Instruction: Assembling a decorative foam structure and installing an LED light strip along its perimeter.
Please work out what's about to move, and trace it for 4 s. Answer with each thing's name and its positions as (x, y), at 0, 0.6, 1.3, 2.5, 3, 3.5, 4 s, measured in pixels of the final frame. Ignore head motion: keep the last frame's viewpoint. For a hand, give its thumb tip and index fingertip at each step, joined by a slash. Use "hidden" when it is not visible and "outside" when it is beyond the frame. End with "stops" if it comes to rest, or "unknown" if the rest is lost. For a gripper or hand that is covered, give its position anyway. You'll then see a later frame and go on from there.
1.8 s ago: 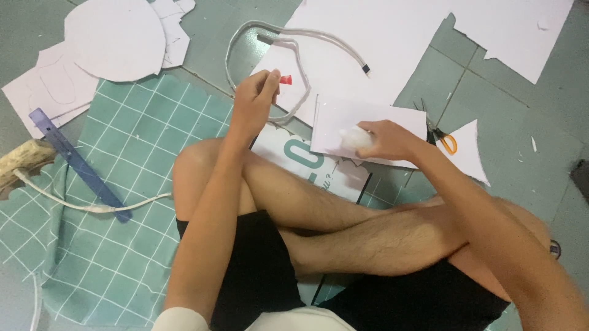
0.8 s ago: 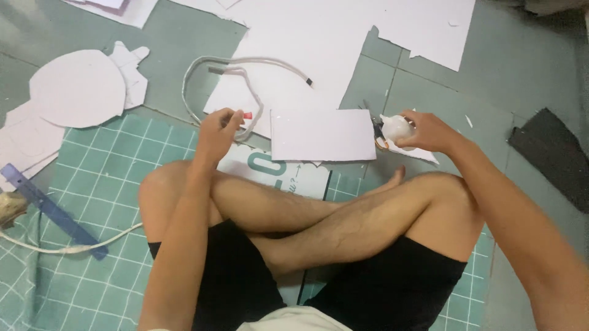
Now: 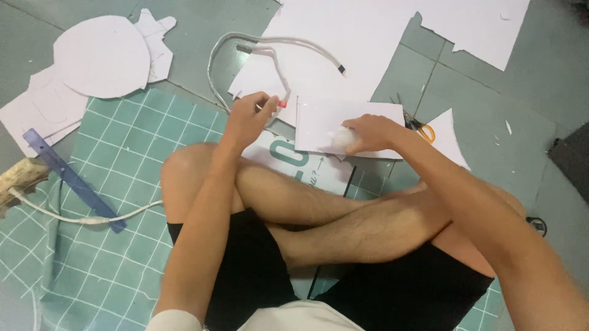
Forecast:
translucent white glue bottle: (344, 138) (346, 140) (376, 132) (410, 143) (407, 144) (406, 144) (409, 126)
right hand: (350, 154)/(343, 129) (346, 156)/(349, 133) (380, 150)/(374, 127) (413, 158)/(411, 136) (409, 158)/(408, 138) (407, 158)/(404, 139) (404, 144)/(409, 124)

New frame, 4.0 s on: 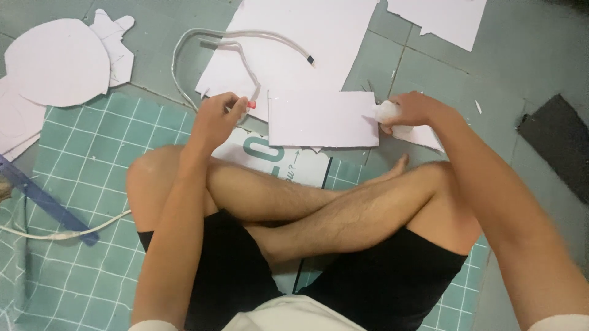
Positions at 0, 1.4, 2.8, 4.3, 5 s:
translucent white glue bottle: (387, 112) (356, 126) (447, 51) (448, 70) (448, 70)
small red bottle cap: (251, 104) (316, 119) (467, 24) (473, 52) (473, 52)
left hand: (243, 99)/(244, 112) (312, 119)/(308, 113) (273, 144)/(265, 156) (272, 117)/(273, 109) (262, 125)/(264, 119)
right hand: (383, 130)/(387, 110) (358, 151)/(351, 113) (437, 62)/(458, 40) (377, 117)/(376, 122) (400, 137)/(397, 136)

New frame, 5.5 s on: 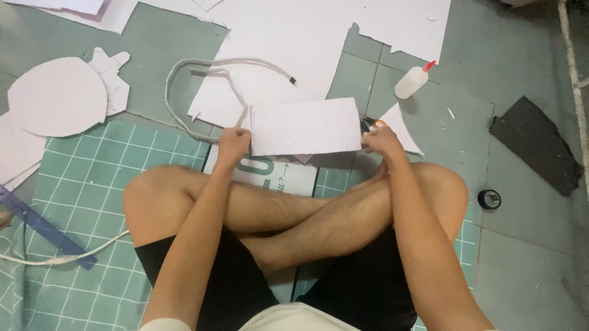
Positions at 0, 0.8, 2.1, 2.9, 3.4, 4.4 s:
rectangular white foam board: (306, 127) (292, 139) (283, 122) (266, 71) stops
white LED light strip: (201, 85) (188, 74) (184, 68) (180, 72) (251, 50) (260, 79)
left hand: (249, 137)/(250, 134) (212, 117)/(212, 116) (244, 82)/(243, 83) (206, 89)/(204, 86) (225, 108)/(229, 104) (249, 114)/(246, 113)
right hand: (364, 140)/(364, 144) (354, 158)/(354, 159) (324, 123)/(319, 125) (249, 70)/(252, 66) (307, 85)/(306, 86) (311, 115)/(309, 119)

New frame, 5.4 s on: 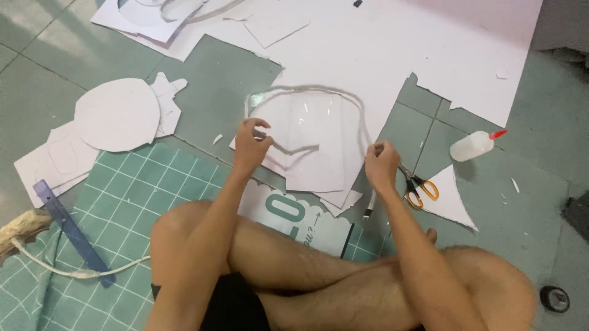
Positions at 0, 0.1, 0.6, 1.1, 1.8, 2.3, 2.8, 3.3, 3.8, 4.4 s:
white LED light strip: (308, 106) (306, 110) (308, 109) (327, 118) (329, 118) (325, 121) (319, 121) (318, 120) (324, 125) (328, 130)
left hand: (268, 141)/(268, 128) (267, 139)/(261, 120) (254, 126)/(246, 120) (288, 144)/(280, 136) (272, 124)/(292, 137) (277, 125)/(294, 138) (277, 133)/(288, 149) (272, 135)/(269, 134) (279, 140)/(276, 141) (293, 123)/(289, 120)
right hand: (372, 149)/(373, 148) (371, 154)/(373, 151) (359, 150)/(360, 152) (350, 138)/(355, 129) (360, 156)/(359, 151) (347, 153)/(347, 149) (333, 163)/(335, 157) (332, 166)/(338, 153) (339, 158)/(349, 144) (372, 140)/(381, 140)

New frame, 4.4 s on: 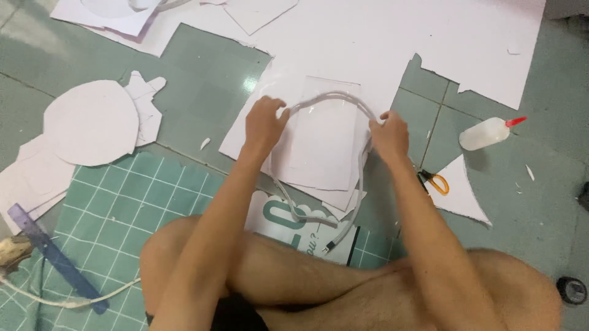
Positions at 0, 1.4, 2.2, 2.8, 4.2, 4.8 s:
white LED light strip: (327, 113) (313, 96) (312, 101) (311, 106) stops
left hand: (288, 110)/(284, 106) (290, 98)/(292, 91) (293, 107)/(294, 95) (293, 106)/(293, 98) (295, 144)/(282, 144) (301, 149)/(289, 150)
right hand: (375, 121)/(384, 119) (333, 99)/(335, 84) (329, 103)/(331, 90) (335, 108)/(334, 94) (329, 120)/(333, 101) (331, 121)/(333, 101)

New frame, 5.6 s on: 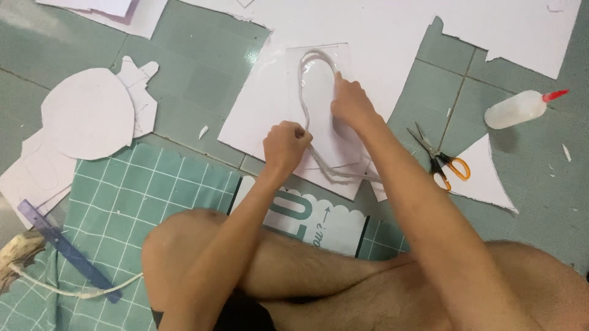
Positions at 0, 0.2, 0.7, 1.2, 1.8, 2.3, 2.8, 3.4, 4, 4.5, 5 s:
left hand: (303, 137)/(304, 138) (306, 137)/(306, 136) (313, 136)/(308, 105) (318, 136)/(312, 103) (319, 133)/(314, 104) (319, 133)/(314, 106) (318, 132)/(311, 109) (318, 133)/(310, 111) (316, 130)/(310, 111) (316, 127)/(316, 98) (326, 126)/(323, 99)
right hand: (341, 102)/(341, 77) (339, 103)/(340, 77) (339, 103)/(340, 77) (338, 96)/(346, 67) (340, 94)/(343, 70) (339, 95)/(342, 72) (342, 99)/(344, 72) (333, 98)/(340, 70) (332, 95)/(337, 70) (332, 102)/(337, 72) (327, 99)/(337, 72)

